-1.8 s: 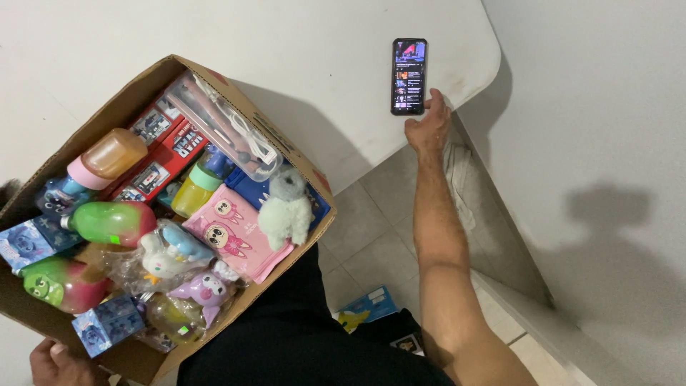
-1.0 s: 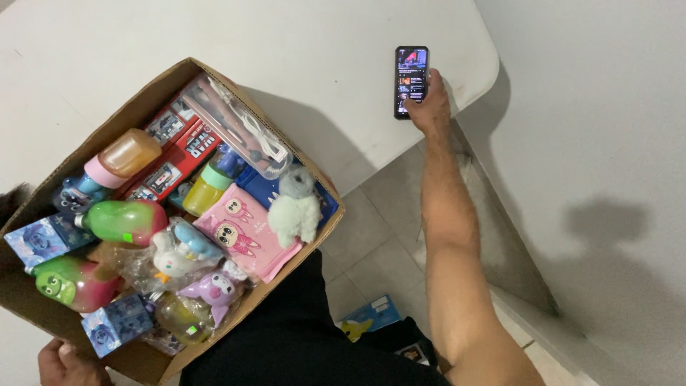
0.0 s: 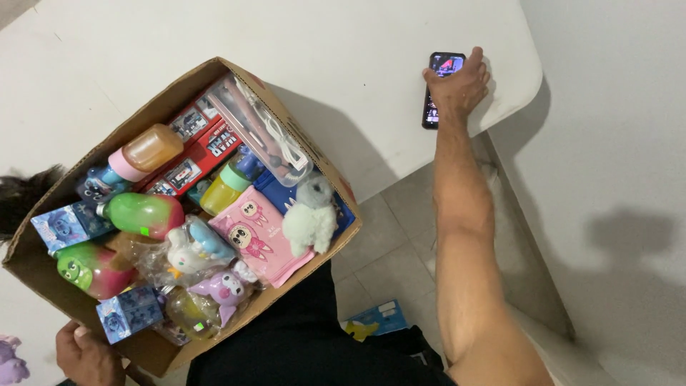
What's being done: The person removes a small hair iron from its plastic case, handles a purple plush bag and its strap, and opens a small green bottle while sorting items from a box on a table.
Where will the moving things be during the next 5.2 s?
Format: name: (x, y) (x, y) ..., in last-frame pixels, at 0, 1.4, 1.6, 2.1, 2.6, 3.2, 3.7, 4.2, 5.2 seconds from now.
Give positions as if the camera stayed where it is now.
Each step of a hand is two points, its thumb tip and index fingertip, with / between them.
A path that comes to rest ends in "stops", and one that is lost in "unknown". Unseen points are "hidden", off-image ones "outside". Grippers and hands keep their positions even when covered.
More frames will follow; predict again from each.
black smartphone: (443, 86) (438, 91) (438, 92) (440, 92) (443, 91) (443, 91) (443, 91) (443, 91) (459, 85)
right hand: (425, 71)/(477, 50) (427, 72)/(474, 55) (426, 72)/(474, 54) (425, 72)/(477, 56) (478, 100)/(484, 81) (459, 111)/(459, 84) (458, 110)/(459, 84) (458, 110)/(463, 84) (445, 122)/(503, 94)

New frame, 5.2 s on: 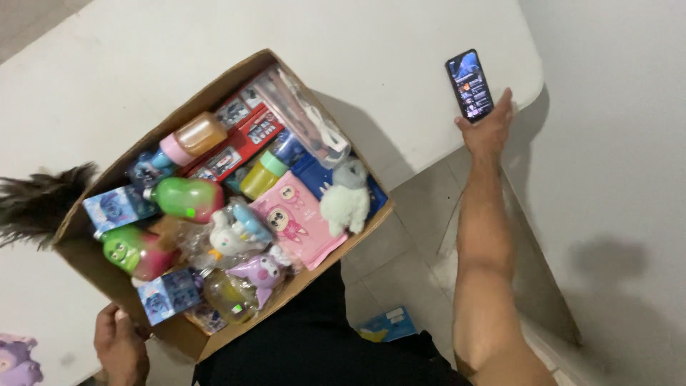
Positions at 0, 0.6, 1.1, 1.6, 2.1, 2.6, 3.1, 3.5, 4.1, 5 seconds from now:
black smartphone: (469, 86) (413, 142) (334, 220) stops
left hand: (120, 314)/(126, 305) outside/(4, 362) outside outside outside outside outside (21, 354)/(25, 351) outside/(50, 372) outside
right hand: (457, 121)/(510, 93) outside outside outside outside outside outside outside outside outside

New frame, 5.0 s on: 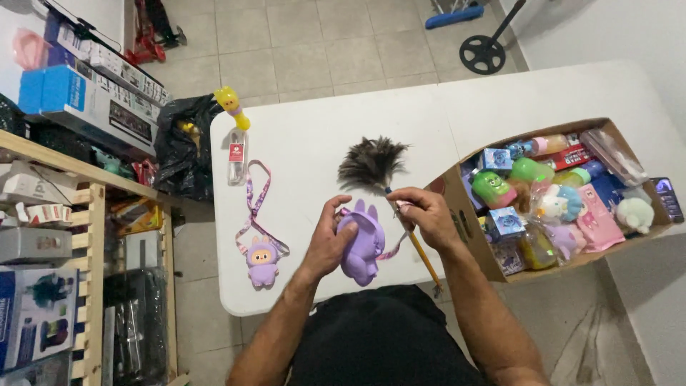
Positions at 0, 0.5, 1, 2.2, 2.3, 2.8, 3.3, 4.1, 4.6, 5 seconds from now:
purple bunny bag with strap: (361, 243) (363, 220) (359, 209) stops
left hand: (355, 226)/(352, 197) (361, 204)/(357, 200) (345, 187)/(348, 193) (369, 200)/(346, 206) (369, 202)/(348, 206) (380, 214)/(356, 201) (382, 226)/(358, 204) (379, 221)/(349, 184) (380, 213)/(350, 191) (374, 209)/(349, 196)
right hand: (404, 206)/(392, 197) (393, 213)/(393, 205) (386, 209)/(389, 199) (382, 210)/(382, 211) (382, 208)/(383, 210) (383, 211)/(376, 217) (385, 216)/(381, 206) (381, 218)/(373, 204) (387, 210)/(382, 201) (386, 209)/(383, 201)

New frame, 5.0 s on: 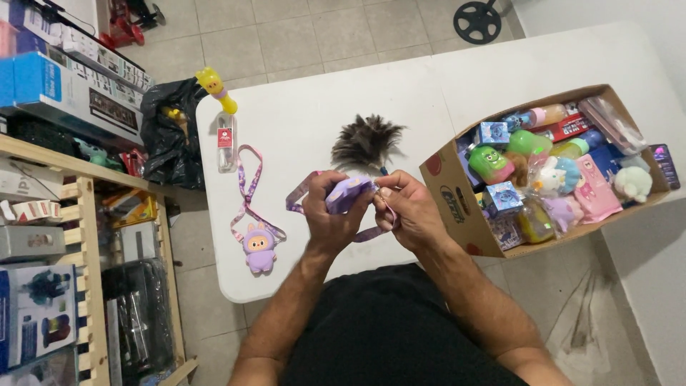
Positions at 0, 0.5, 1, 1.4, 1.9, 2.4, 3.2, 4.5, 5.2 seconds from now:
purple bunny bag with strap: (348, 194) (344, 195) (304, 255) (302, 280) (294, 266) (306, 261) (301, 248) stops
green and pink bottle with cartoon face: (490, 164) (490, 164) (490, 164) (490, 164) (490, 164) (490, 164) (490, 164) (454, 200) (334, 233)
silver bottle cap: (471, 147) (471, 147) (471, 147) (471, 147) (471, 147) (471, 147) (471, 147) (454, 169) (329, 205)
left hand: (368, 191)/(341, 179) (369, 198)/(340, 180) (314, 223)/(333, 195) (315, 261)/(321, 245) (278, 245)/(320, 235) (311, 259)/(308, 254) (371, 213)/(367, 196) (445, 187)/(446, 190) (319, 223)/(337, 219)
right hand: (381, 191)/(378, 182) (379, 198)/(373, 189) (403, 186)/(401, 174) (376, 164)/(377, 161) (340, 144)/(338, 137) (321, 169)/(304, 160) (455, 201)/(456, 190) (469, 159)/(465, 172) (408, 219)/(412, 210)

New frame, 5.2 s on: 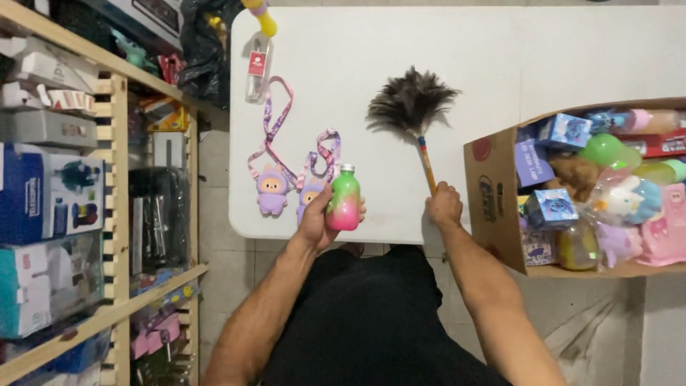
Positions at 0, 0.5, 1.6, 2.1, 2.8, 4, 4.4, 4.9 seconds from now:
green and pink bottle with cartoon face: (344, 199) hidden (314, 153) (352, 172) (377, 185) (371, 209) (365, 194) (363, 196)
silver bottle cap: (347, 168) hidden (314, 118) (360, 137) (390, 154) hidden (382, 178) (377, 183)
feather duster with wooden handle: (419, 135) (359, 180) (425, 150) (412, 150) stops
left hand: (331, 186)/(352, 186) (299, 163)/(312, 143) (293, 147)/(328, 144) (331, 162)/(365, 159) (378, 203)/(369, 148) (367, 240)/(380, 208) (371, 223)/(369, 178) (367, 226)/(368, 180)
right hand: (431, 198)/(439, 190) (438, 220)/(437, 230) (437, 206)/(447, 198) (338, 197)/(368, 141) (378, 170)/(381, 145) (369, 187)/(396, 188) (377, 182)/(376, 168) (382, 186)/(368, 180)

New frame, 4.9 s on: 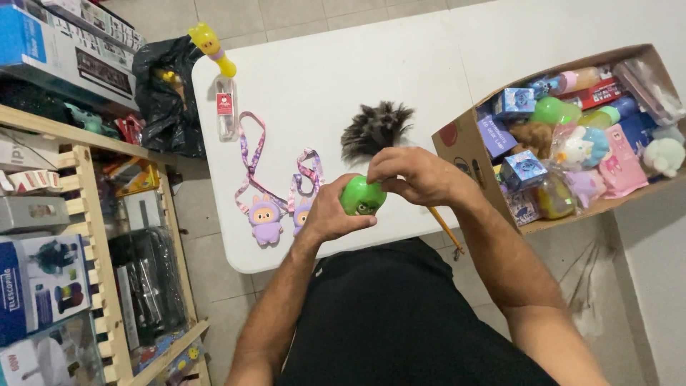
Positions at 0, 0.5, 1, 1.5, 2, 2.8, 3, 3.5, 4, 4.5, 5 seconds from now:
green and pink bottle with cartoon face: (362, 196) (351, 188) (345, 186) (349, 184) (349, 184) (346, 189) (346, 187) (347, 188) (345, 189) (368, 192) (372, 178)
silver bottle cap: (375, 177) (388, 176) (374, 197) (377, 196) (377, 195) (376, 198) (378, 196) (378, 196) (382, 197) hidden hidden
left hand: (375, 222)/(364, 180) (363, 211)/(352, 177) (343, 209)/(343, 179) (343, 207)/(344, 181) (342, 207)/(344, 181) (339, 215)/(344, 188) (341, 217)/(344, 189) (338, 211)/(345, 186) (337, 215)/(346, 188) (381, 218)/(371, 174) (392, 200)/(371, 158)
right hand: (380, 179)/(367, 177) (387, 169)/(382, 166) (383, 166)/(356, 178) (387, 164)/(358, 176) (386, 163)/(357, 177) (386, 165)/(356, 180) (388, 164)/(359, 179) (390, 163)/(358, 177) (391, 164)/(361, 178) (407, 189)/(390, 168) (416, 171)/(386, 169)

